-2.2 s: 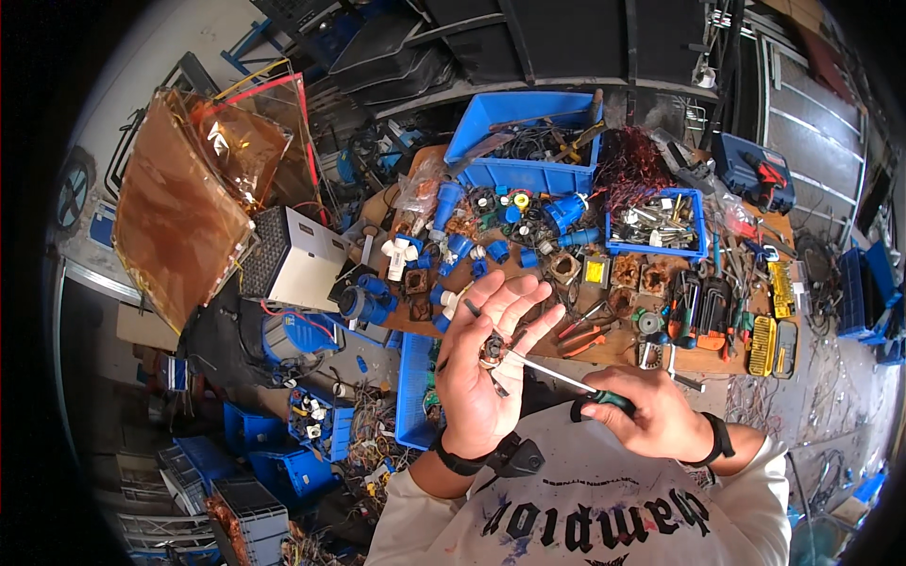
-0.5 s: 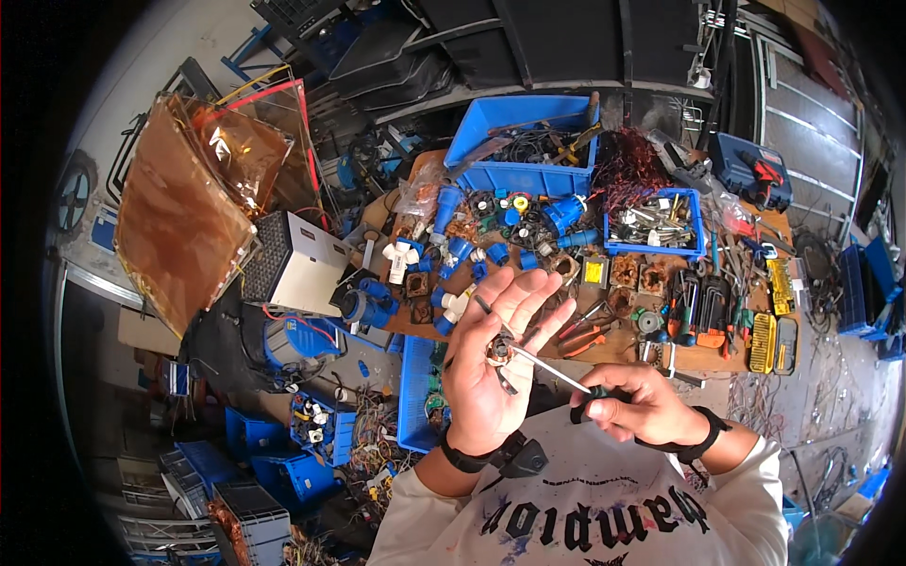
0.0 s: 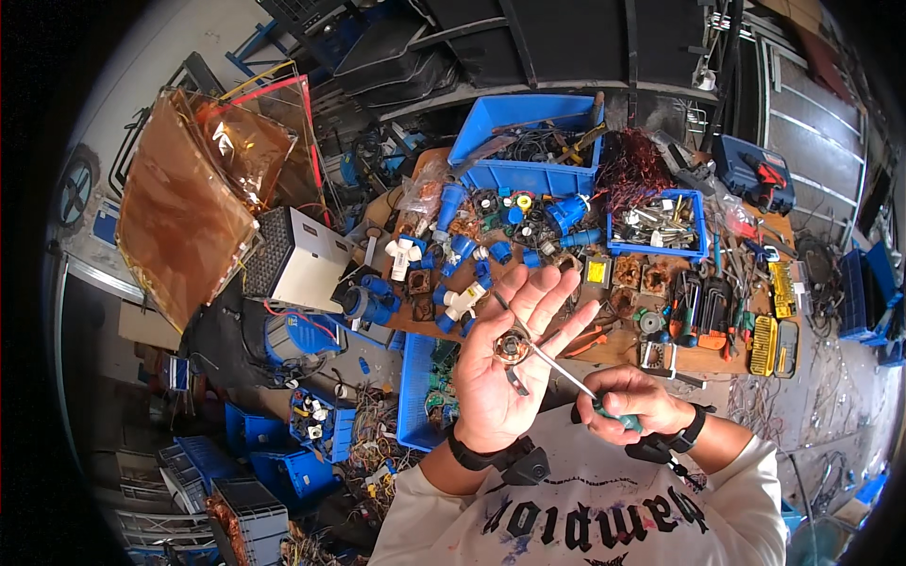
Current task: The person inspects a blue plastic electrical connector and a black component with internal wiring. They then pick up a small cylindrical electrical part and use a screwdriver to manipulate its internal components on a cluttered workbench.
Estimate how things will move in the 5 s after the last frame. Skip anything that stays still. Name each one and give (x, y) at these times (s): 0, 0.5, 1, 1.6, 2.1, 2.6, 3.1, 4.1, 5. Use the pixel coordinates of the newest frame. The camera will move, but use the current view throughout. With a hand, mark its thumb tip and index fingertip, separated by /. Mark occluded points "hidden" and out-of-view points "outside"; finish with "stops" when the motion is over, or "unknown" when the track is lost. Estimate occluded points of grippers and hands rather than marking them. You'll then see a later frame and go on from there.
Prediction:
green-handled flathead screwdriver: (582, 388) (601, 371) (563, 319) (565, 313) (581, 302) (589, 302) (599, 298) (566, 332) (548, 361)
small round electrical part with copper coils and metal tabs: (511, 347) (496, 343) (535, 348) (532, 347) (535, 351) (539, 360) (536, 361) (527, 364) (528, 370)
left hand: (498, 316)/(524, 268) (483, 318)/(503, 269) (520, 317)/(542, 273) (524, 318)/(549, 271) (524, 319)/(541, 273) (530, 328)/(553, 284) (530, 332)/(548, 273) (524, 335)/(556, 273) (526, 340)/(559, 283)
right hand: (613, 396)/(588, 422) (607, 408)/(599, 396) (551, 360)/(560, 331) (555, 351)/(564, 333) (555, 351)/(566, 334) (562, 353)/(569, 340) (561, 348)/(575, 342) (555, 366)/(558, 350) (566, 379)/(560, 360)

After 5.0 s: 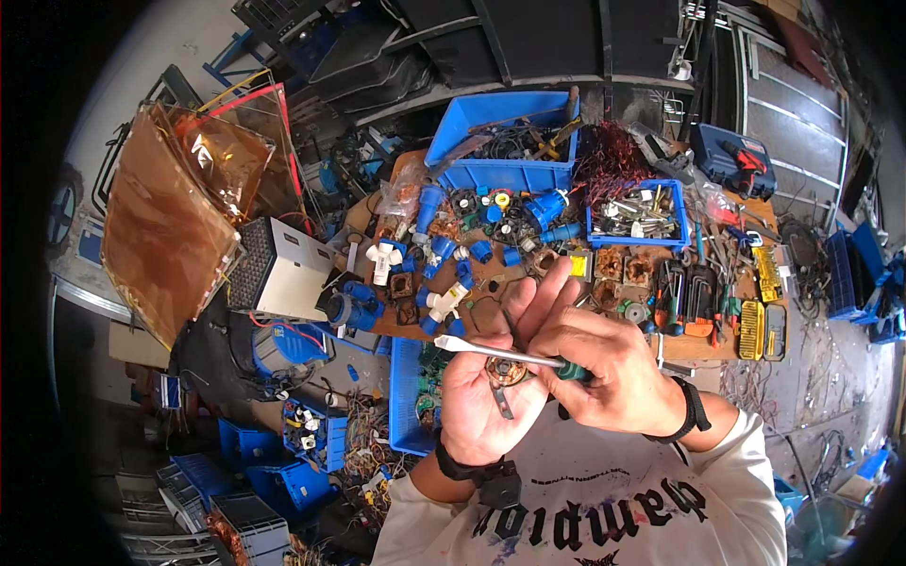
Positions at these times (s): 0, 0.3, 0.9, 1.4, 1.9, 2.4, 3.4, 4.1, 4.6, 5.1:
green-handled flathead screwdriver: (527, 358) (520, 371) (521, 372) (542, 359) (522, 381) (531, 385) (533, 411) (558, 380) (556, 376) (549, 386)
small round electrical part with copper coils and metal tabs: (507, 368) (507, 370) (511, 373) (497, 379) (499, 387) (499, 390) (521, 384) (446, 361) (449, 360) (454, 366)
left hand: (502, 337)/(533, 278) (507, 340)/(535, 277) (508, 341)/(542, 276) (483, 352)/(511, 275) (489, 356)/(507, 286) (485, 358)/(503, 287) (523, 359)/(533, 283) (425, 333)/(426, 259) (431, 331)/(431, 260) (438, 340)/(437, 272)
right hand: (546, 375)/(539, 356) (550, 384)/(539, 364) (554, 389)/(543, 366) (535, 393)/(536, 362) (534, 394)/(522, 378) (534, 394)/(524, 381) (558, 396)/(544, 380) (580, 411)/(571, 378) (582, 403)/(569, 373) (575, 418)/(559, 380)

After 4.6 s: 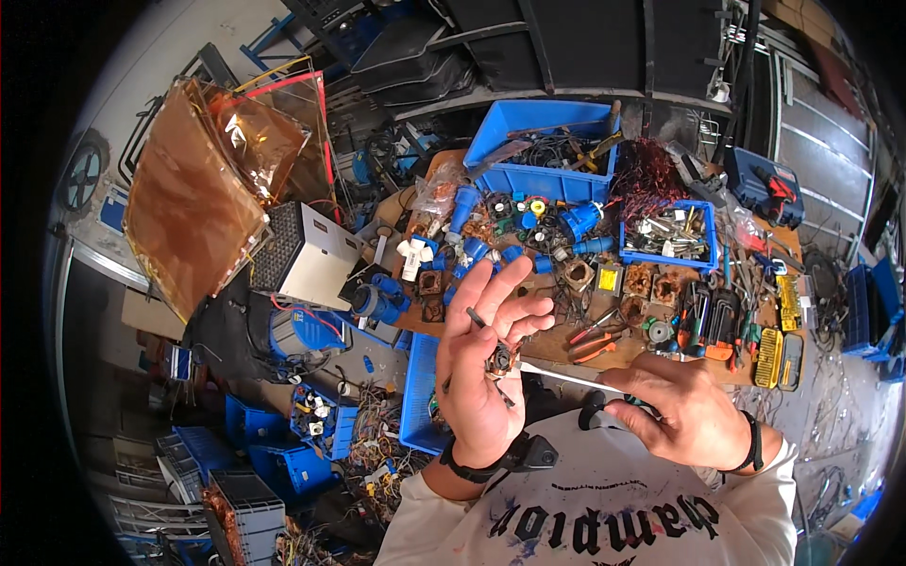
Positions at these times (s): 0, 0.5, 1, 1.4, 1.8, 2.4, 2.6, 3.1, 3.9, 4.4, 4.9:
green-handled flathead screwdriver: (595, 385) (587, 394) (589, 399) (605, 387) (607, 403) (613, 402) (611, 412) (607, 393) (603, 401) (704, 323) (606, 335)
small round electrical part with copper coils and metal tabs: (498, 361) (501, 367) (501, 365) (522, 355) (522, 359) (530, 366) (525, 367) (521, 373) (528, 359) (505, 361) (546, 356)
left hand: (484, 330)/(488, 260) (489, 340)/(492, 273) (489, 338)/(500, 276) (515, 327)/(525, 266) (513, 332)/(524, 270) (518, 336)/(535, 272) (514, 341)/(530, 275) (509, 342)/(526, 278) (520, 335)/(533, 269) (494, 334)/(504, 274) (533, 325)/(539, 263)
right hand: (616, 412)/(608, 383) (609, 426)/(598, 388) (596, 421)/(577, 405) (618, 417)/(607, 381) (612, 427)/(587, 418) (611, 425)/(596, 395) (612, 430)/(583, 421) (617, 416)/(605, 381) (607, 421)/(577, 412) (708, 339)/(684, 345) (585, 375)/(586, 352)

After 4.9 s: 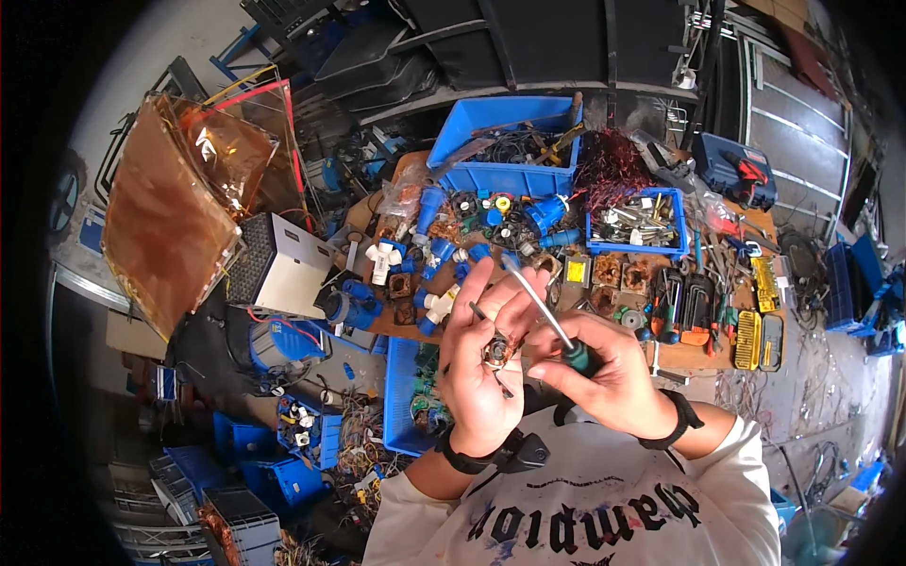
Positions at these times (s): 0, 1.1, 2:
green-handled flathead screwdriver: (558, 328) (525, 336) (504, 350)
small round electrical part with copper coils and metal tabs: (497, 352) (474, 355) (476, 369)
left hand: (480, 322)/(487, 260) (450, 330)/(446, 265) (450, 343)/(447, 264)
right hand: (539, 370)/(538, 347) (501, 382)/(505, 356) (501, 382)/(505, 357)

